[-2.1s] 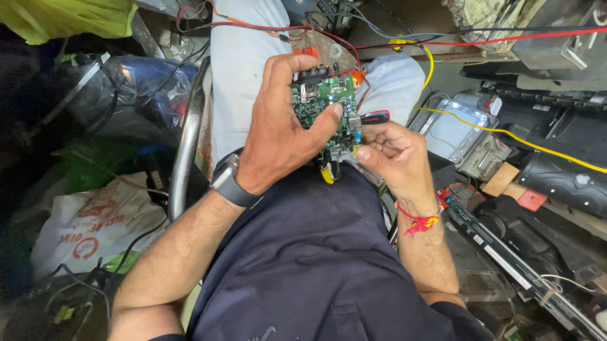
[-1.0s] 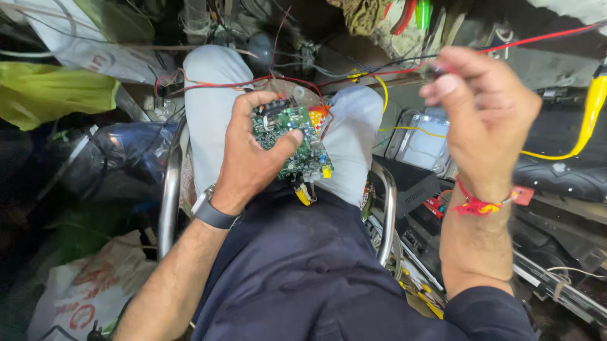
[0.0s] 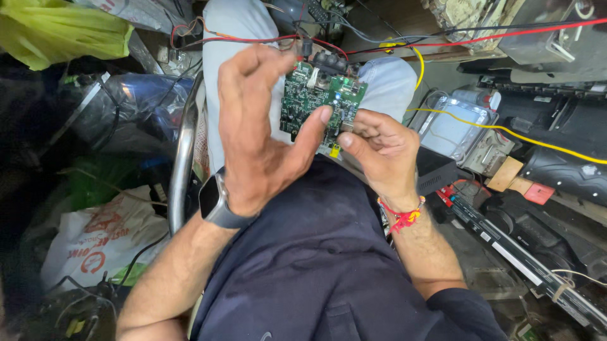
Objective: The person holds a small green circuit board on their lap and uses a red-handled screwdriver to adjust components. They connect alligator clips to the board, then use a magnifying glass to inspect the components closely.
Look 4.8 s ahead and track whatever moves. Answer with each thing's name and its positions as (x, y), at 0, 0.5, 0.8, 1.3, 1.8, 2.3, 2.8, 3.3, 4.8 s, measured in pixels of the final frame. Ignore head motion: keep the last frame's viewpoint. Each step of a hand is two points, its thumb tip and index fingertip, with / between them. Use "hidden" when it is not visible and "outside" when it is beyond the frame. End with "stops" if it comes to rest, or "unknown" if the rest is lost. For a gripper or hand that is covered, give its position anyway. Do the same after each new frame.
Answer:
green circuit board: (321, 102) (316, 94) (309, 96) (304, 91) (318, 96) (304, 100) (286, 104) (288, 92) (293, 99)
left hand: (321, 109)/(292, 63) (319, 131)/(315, 114) (317, 133)/(301, 104) (277, 99)/(280, 86) (287, 98)/(292, 92) (282, 100)/(275, 100) (254, 98)/(262, 85) (267, 78)/(277, 64) (273, 87)/(282, 66)
right hand: (346, 138)/(348, 112) (329, 135)/(340, 121) (321, 137)/(323, 122) (298, 147)/(302, 123) (311, 145)/(314, 124) (357, 132)/(364, 112) outside outside outside

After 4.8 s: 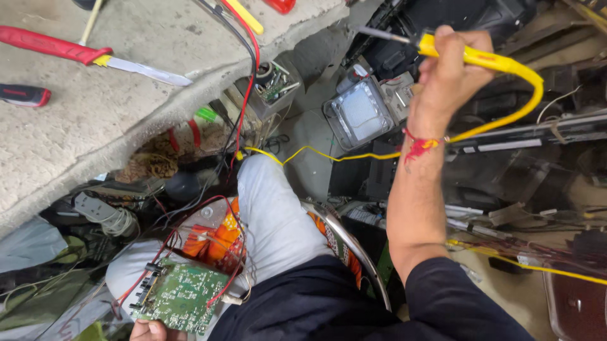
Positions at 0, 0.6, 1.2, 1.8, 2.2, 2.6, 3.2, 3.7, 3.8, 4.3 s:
green circuit board: (182, 295) (187, 283) (183, 292) (189, 286) (202, 259) (206, 249) (204, 243) (183, 261) (175, 280) (182, 291)
yellow soldering iron: (441, 47) hidden hidden hidden hidden hidden hidden (363, 37) stops
yellow power plug with cord: (238, 154) (238, 154) (247, 154) (255, 179) (254, 161) (268, 126) (258, 126) hidden hidden hidden
left hand: (151, 316)/(155, 286) (163, 308)/(161, 283) (158, 320)/(161, 299) (170, 309)/(169, 284) (188, 273)/(186, 256) (190, 256)/(191, 246) (188, 250)/(189, 240) (161, 274)/(164, 257) (148, 293)/(153, 274) (149, 307)/(158, 293)
right hand: (452, 28)/(449, 43) (268, 132)/(276, 130) (286, 176)/(290, 175) (268, 180)/(260, 166) (270, 151)/(270, 141) (287, 101)/(283, 98) (273, 92)/(270, 92) (279, 104)/(282, 105) (296, 109)/(293, 112) (376, 44)/(346, 44)

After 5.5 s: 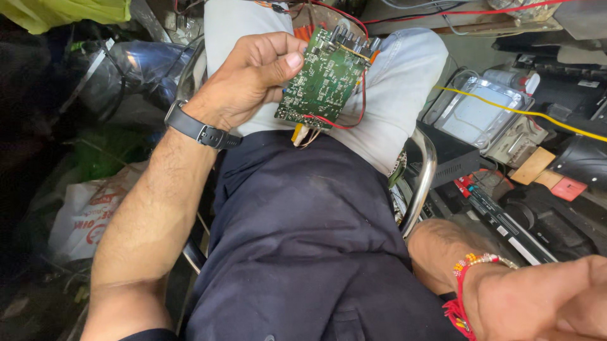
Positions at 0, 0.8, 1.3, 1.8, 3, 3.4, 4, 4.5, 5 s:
green circuit board: (324, 81) (325, 80) (324, 78) (324, 77) (324, 70) (324, 72) (324, 75) (325, 78) (337, 84)
left hand: (300, 55)/(316, 57) (300, 53)/(318, 54) (302, 51)/(320, 52) (303, 48)/(322, 52) (304, 48)/(319, 53) (305, 48)/(320, 53) (306, 51)/(319, 55) (304, 48)/(321, 52) (322, 47)/(340, 56)
right hand: (545, 320)/(540, 318) (568, 308)/(545, 303) unknown

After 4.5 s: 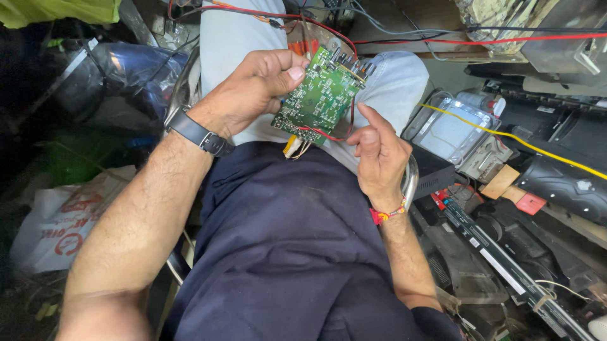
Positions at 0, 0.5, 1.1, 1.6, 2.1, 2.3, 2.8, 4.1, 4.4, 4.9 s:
green circuit board: (321, 98) (330, 103) (330, 106) (318, 109) (321, 103) (320, 99) (317, 97) (332, 74) (326, 62) (326, 55)
white magnifying glass: hidden hidden hidden hidden hidden hidden (423, 57) (342, 128) (338, 113) (340, 105)
left hand: (302, 69)/(317, 73) (320, 69)/(334, 78) (321, 87)/(335, 81) (311, 94)/(327, 82) (323, 87)/(339, 74) (324, 80)/(339, 67) (315, 74)/(329, 59) (309, 90)/(332, 69) (310, 77)/(331, 60) (309, 71)/(329, 54)
right hand: (366, 131)/(364, 105) (371, 114)/(358, 110) (357, 117)/(352, 126) outside unknown

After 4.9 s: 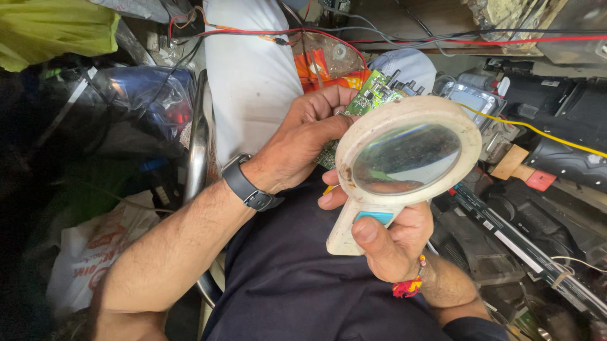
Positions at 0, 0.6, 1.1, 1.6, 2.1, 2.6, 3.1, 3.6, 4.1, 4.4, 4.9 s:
white magnifying glass: (398, 169) (395, 167) (392, 168) (384, 170) (384, 170) (384, 171) (385, 171) (382, 171) (382, 171) (385, 171) (388, 171)
right hand: (365, 226)/(347, 178) (360, 222)/(347, 171) (354, 220)/(346, 168) (344, 221)/(340, 170) (344, 223)/(338, 171) (344, 225)/(338, 168) (344, 226)/(336, 173) (343, 226)/(332, 173) (341, 225)/(333, 172) (343, 224)/(335, 173) (346, 224)/(338, 175)

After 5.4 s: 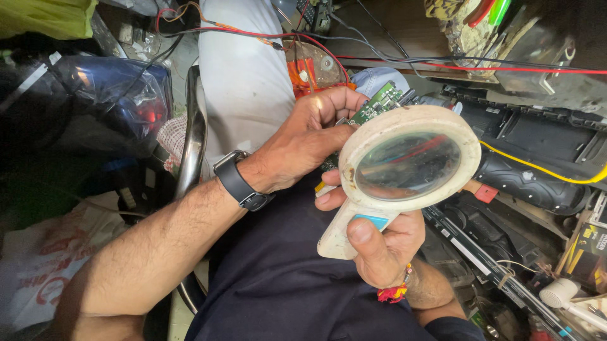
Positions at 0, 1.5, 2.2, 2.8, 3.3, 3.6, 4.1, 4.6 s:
green circuit board: (371, 114) (361, 134) (363, 220) (451, 220) outside outside outside outside
white magnifying glass: (399, 176) (411, 185) (417, 263) (519, 272) outside outside outside outside
left hand: (360, 130)/(374, 116) (357, 140)/(370, 131) (378, 214)/(386, 205) (472, 213)/(480, 201) outside outside outside outside
right hand: (360, 226)/(349, 179) (373, 234)/(362, 180) (416, 312)/(401, 273) (500, 322)/(477, 265) outside outside outside outside

